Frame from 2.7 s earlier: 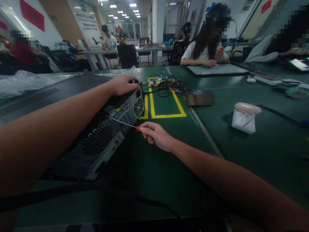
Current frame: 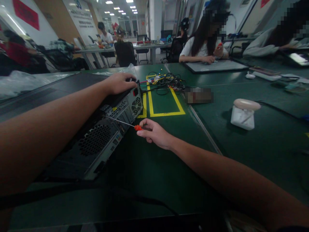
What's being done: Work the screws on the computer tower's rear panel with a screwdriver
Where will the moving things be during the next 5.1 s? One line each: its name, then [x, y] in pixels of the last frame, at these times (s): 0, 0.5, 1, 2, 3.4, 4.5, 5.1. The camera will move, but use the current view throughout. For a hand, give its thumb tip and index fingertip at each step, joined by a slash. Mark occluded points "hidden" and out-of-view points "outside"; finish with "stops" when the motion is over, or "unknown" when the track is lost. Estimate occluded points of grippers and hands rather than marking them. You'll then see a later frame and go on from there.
right hand: [133, 135]/[140, 128] [134, 131]/[140, 128] [134, 126]/[137, 131] [134, 132]/[140, 127] stops

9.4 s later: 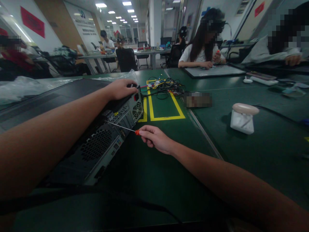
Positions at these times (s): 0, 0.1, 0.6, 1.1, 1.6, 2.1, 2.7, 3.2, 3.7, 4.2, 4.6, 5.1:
right hand: [135, 133]/[138, 135] [134, 137]/[140, 133] [134, 138]/[140, 134] [134, 136]/[139, 134] [135, 133]/[138, 137] [135, 132]/[138, 139] [134, 140]/[140, 134] [135, 134]/[138, 135] [134, 138]/[140, 133] [136, 132]/[138, 136] [134, 139]/[141, 132] [135, 135]/[140, 133]

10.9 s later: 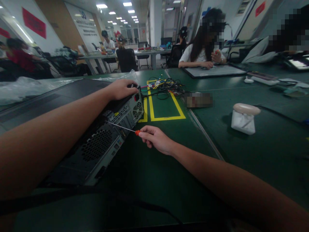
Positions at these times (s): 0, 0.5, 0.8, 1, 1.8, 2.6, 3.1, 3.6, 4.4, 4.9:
right hand: [135, 134]/[140, 136] [135, 134]/[139, 136] [135, 133]/[139, 136] [135, 133]/[139, 136] [135, 130]/[139, 139] [133, 139]/[140, 134] [133, 137]/[139, 135] [132, 138]/[139, 136] [134, 131]/[137, 140] [133, 140]/[140, 135]

